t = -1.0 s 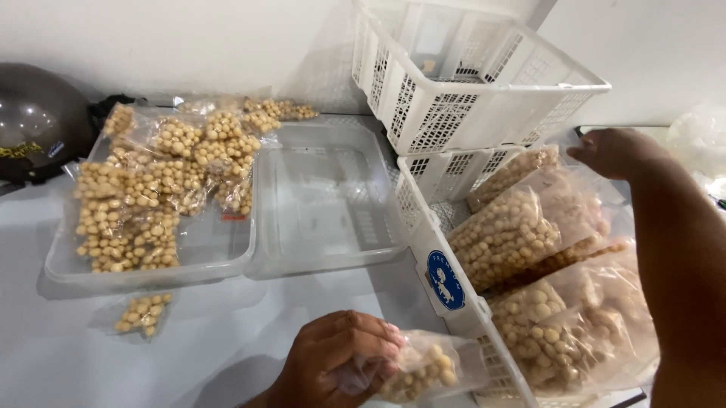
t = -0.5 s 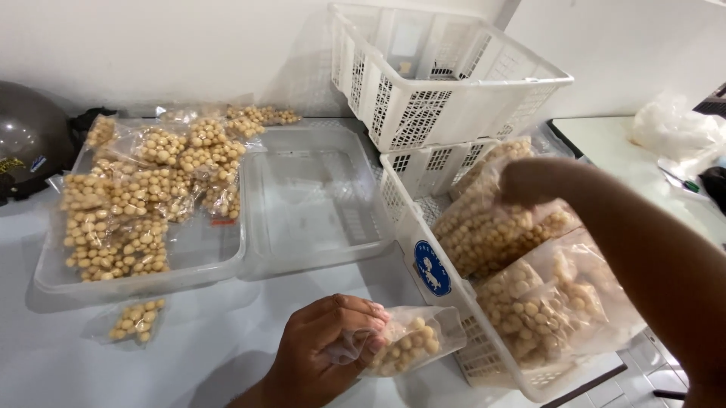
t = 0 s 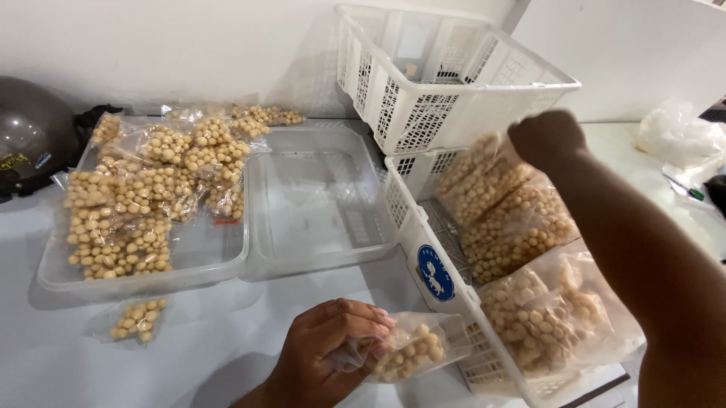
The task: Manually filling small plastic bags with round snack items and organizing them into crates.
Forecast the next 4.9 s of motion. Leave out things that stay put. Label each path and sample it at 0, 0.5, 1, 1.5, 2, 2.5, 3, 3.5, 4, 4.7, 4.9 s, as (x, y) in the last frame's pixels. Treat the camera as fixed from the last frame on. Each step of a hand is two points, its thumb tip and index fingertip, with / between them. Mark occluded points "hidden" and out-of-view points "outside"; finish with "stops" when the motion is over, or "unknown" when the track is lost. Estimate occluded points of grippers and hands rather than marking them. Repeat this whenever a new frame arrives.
clear bag of round snacks: (408, 348) (406, 347) (413, 350) (408, 344) (373, 301) (531, 139) (498, 233) (477, 186) (472, 193) stops
clear bag of round snacks: (484, 179) (475, 200) (475, 200) (475, 200) (475, 200) (475, 200) (475, 200) hidden hidden hidden hidden
left hand: (387, 346)/(382, 338) (385, 343)/(378, 339) (389, 346)/(384, 339) (386, 340)/(383, 334) (359, 321)/(344, 253) (310, 262)/(313, 240) (312, 262)/(315, 246) (310, 262)/(315, 247) (330, 276)/(333, 256) (154, 261)/(122, 229) outside
right hand: (533, 139)/(533, 146) (484, 165)/(513, 135) (468, 245)/(457, 241) (426, 203)/(430, 203) (398, 265)/(405, 273) (637, 102)/(614, 128) (554, 215)/(548, 227) (524, 149)/(516, 162) (501, 166)/(513, 167) (468, 323)/(462, 298) (308, 378)/(295, 344)

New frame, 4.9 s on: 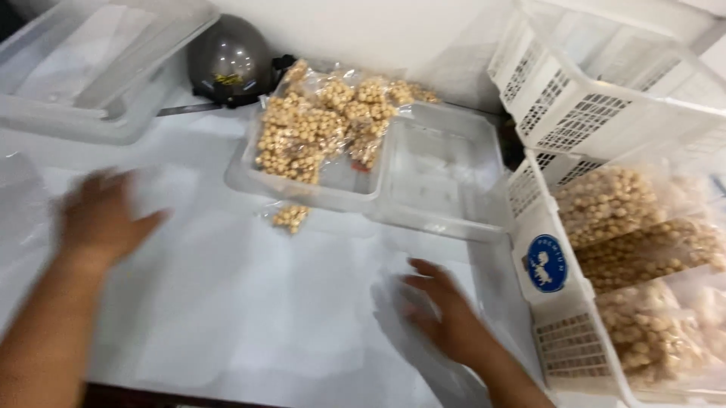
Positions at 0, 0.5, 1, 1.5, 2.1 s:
empty clear plastic bag: (17, 210) outside (245, 259) (354, 223) (369, 190)
left hand: (165, 213)/(139, 176) (110, 271)/(103, 247) (341, 334)/(333, 289) (278, 231)/(268, 202) (271, 184)/(292, 182)
right hand: (408, 311)/(404, 280) (303, 294)/(304, 253) (326, 262)/(308, 257) (422, 189)/(407, 191) (448, 171)/(440, 163)

